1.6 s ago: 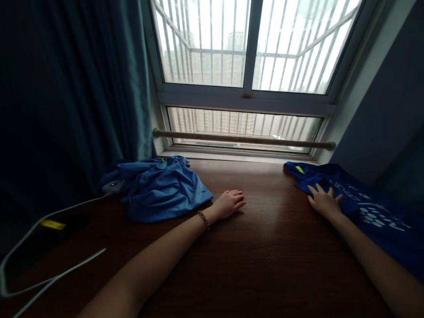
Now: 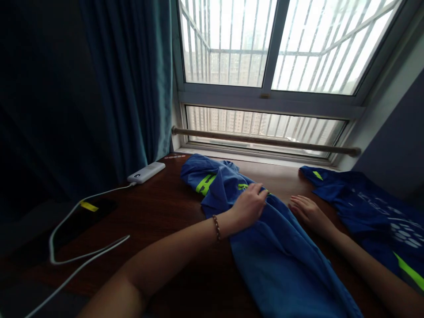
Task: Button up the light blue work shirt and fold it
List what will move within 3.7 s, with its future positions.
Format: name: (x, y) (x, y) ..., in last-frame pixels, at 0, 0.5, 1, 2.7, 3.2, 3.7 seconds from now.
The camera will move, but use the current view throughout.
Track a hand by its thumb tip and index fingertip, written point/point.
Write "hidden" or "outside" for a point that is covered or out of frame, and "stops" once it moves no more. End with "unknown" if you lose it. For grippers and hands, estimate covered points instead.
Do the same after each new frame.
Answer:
light blue work shirt: (262, 225) (260, 226) (255, 226) (199, 208) (200, 221) (200, 230)
left hand: (266, 205)/(269, 194) (253, 216)/(250, 216) (292, 271)/(286, 240) unknown
right hand: (294, 209)/(289, 201) (294, 210)/(289, 207) (295, 210)/(290, 207) (261, 242)/(251, 238) unknown

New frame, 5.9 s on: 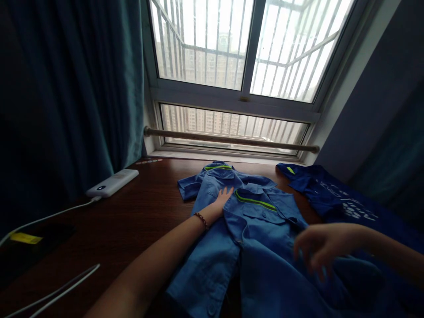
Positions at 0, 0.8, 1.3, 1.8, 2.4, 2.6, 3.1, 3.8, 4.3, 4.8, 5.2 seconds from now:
light blue work shirt: (252, 234) (238, 225) (242, 230) (241, 231) stops
left hand: (237, 205)/(238, 194) (200, 204)/(202, 206) (233, 196)/(231, 198) (223, 196)/(213, 197) (235, 199)/(228, 203) (233, 199)/(235, 192) (234, 199)/(234, 194) (233, 196)/(233, 194) (227, 194)/(225, 193) stops
right hand: (314, 267)/(294, 256) (244, 182)/(248, 176) (233, 194)/(236, 189) (232, 194)/(237, 191) (244, 187)/(241, 184) (245, 187)/(241, 188) (240, 201)/(238, 198) (242, 203)/(243, 198) (240, 190)/(239, 188) (243, 183)/(243, 189) (238, 194)/(239, 190)

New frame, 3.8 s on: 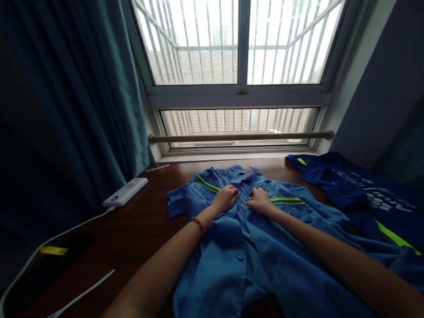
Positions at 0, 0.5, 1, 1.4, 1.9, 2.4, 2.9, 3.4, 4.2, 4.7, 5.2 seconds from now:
left hand: (239, 196)/(239, 194) (233, 193)/(231, 193) (233, 193)/(232, 192) (233, 193)/(232, 192) (234, 193)/(233, 191) (237, 188)/(236, 187) (241, 188)/(238, 187) (243, 185)/(238, 186) (236, 184)/(233, 182) (238, 187)/(231, 181) (239, 188)/(233, 181)
right hand: (249, 202)/(251, 197) (246, 189)/(245, 187) (248, 181)/(249, 187) (243, 193)/(244, 189) (243, 191)/(244, 189) (241, 183)/(238, 183) (242, 185)/(239, 182) (241, 187)/(239, 183) (238, 186)/(240, 180) (240, 184)/(241, 184) (240, 186)/(239, 185)

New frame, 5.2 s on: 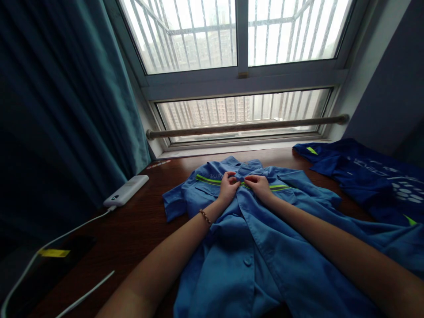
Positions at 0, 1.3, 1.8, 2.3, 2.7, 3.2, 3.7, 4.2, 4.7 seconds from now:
left hand: (242, 183)/(236, 175) (244, 181)/(243, 178) (244, 181)/(245, 180) (242, 180)/(239, 179) (240, 179)/(239, 178) (241, 173)/(241, 171) (241, 195)/(242, 194) (249, 193)/(244, 193) unknown
right hand: (244, 180)/(243, 179) (243, 180)/(243, 181) (244, 179)/(244, 181) (241, 186)/(241, 186) (243, 209)/(243, 207) (257, 193)/(251, 195) (264, 185)/(255, 182) (260, 186)/(253, 183) (253, 190)/(248, 194)

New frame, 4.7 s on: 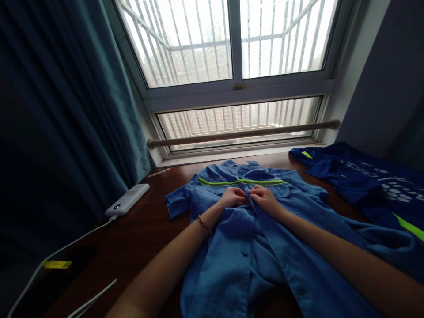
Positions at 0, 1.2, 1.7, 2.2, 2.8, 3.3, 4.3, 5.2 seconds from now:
right hand: (250, 194)/(246, 199) (250, 197)/(245, 201) (248, 200)/(245, 200) (246, 199)/(248, 198) (248, 195)/(250, 199) (248, 198)/(249, 200) (236, 220)/(239, 213) (255, 222)/(255, 218)

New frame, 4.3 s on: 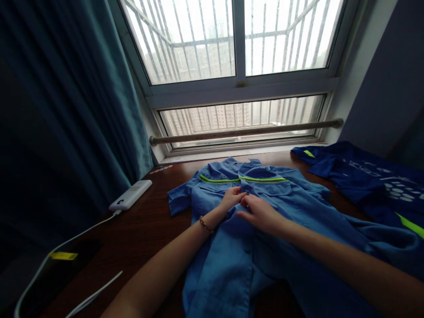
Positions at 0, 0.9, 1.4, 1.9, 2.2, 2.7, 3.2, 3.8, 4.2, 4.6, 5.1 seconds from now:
left hand: (251, 195)/(246, 196) (251, 215)/(249, 213) (250, 221)/(246, 218) (256, 218)/(251, 214) (255, 217)/(251, 214) (254, 212)/(252, 214) (252, 209)/(247, 210) (251, 208)/(246, 204) (253, 212)/(247, 206) (255, 215)/(246, 203) (257, 218)/(249, 205)
right hand: (238, 216)/(241, 209) (257, 219)/(257, 215) (265, 227)/(267, 227) (256, 207)/(251, 213) (256, 212)/(252, 213) (257, 213)/(256, 213) (255, 214)/(257, 211) (254, 213)/(258, 209) (255, 209)/(258, 208) stops

